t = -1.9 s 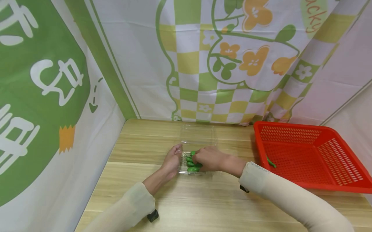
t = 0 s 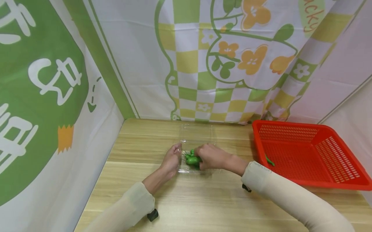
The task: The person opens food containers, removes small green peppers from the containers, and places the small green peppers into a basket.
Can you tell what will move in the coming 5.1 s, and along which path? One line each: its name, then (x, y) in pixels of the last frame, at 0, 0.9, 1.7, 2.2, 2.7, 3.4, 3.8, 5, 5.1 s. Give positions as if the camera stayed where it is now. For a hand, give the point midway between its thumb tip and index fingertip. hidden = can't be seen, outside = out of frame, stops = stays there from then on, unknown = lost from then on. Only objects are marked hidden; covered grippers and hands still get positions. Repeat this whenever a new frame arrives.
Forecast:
thick green pepper: (197, 161) (208, 149) (226, 135) (241, 129) (255, 127) (269, 127) (274, 131) (282, 146) (282, 146)
right hand: (196, 161) (204, 151) (222, 138) (234, 132) (245, 129) (261, 130) (266, 132) unknown

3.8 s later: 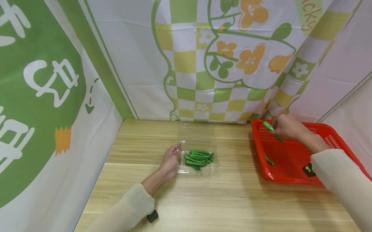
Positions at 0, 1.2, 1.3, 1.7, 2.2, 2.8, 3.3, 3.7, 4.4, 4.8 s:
thick green pepper: (273, 130) (281, 145) (282, 145) (280, 148) (277, 150) (273, 153) (270, 154) stops

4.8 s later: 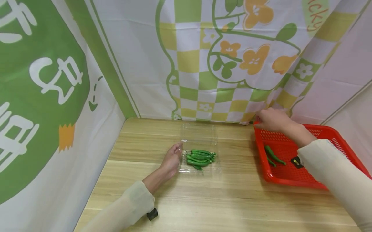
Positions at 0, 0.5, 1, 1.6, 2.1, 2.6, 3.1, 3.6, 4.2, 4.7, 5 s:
slender curved green pepper: (198, 160) (198, 160) (198, 160) (198, 160) (198, 160) (193, 159) (192, 159) (193, 158) (194, 157) (196, 154) (198, 151)
right hand: (251, 125) (233, 130) (216, 134) (199, 146) (192, 157) (191, 162) (190, 163) (192, 162) (192, 159) (192, 156) (194, 154)

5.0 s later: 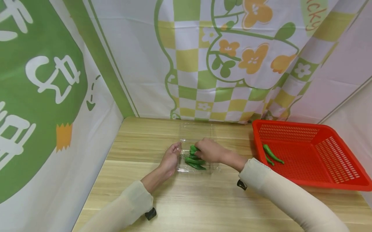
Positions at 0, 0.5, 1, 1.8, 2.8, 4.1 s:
slender curved green pepper: (197, 150) (201, 146) (207, 140) (221, 133) (249, 126) (274, 130)
right hand: (193, 153) (196, 149) (201, 145) (216, 137) (242, 130) (264, 129)

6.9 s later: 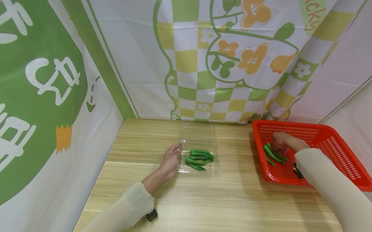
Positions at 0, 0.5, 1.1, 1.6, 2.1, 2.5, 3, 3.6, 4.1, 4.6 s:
right hand: (267, 149) (267, 147) (267, 135) (262, 126) (243, 126) (225, 132) (209, 141) (198, 155) (193, 161) (191, 162)

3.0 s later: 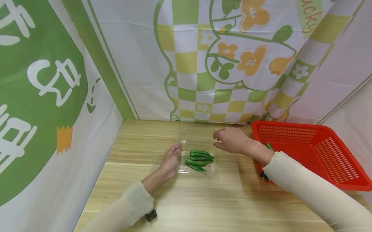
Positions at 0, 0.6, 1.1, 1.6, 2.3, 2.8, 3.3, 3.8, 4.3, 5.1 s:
small green pepper: (197, 163) (197, 163) (197, 163) (192, 162) (192, 163) (193, 162) (194, 160) (195, 158) (196, 155) (198, 149)
right hand: (209, 142) (198, 156) (193, 161) (191, 163) (190, 164) (191, 163) (191, 162) (192, 161) (191, 159) (194, 154)

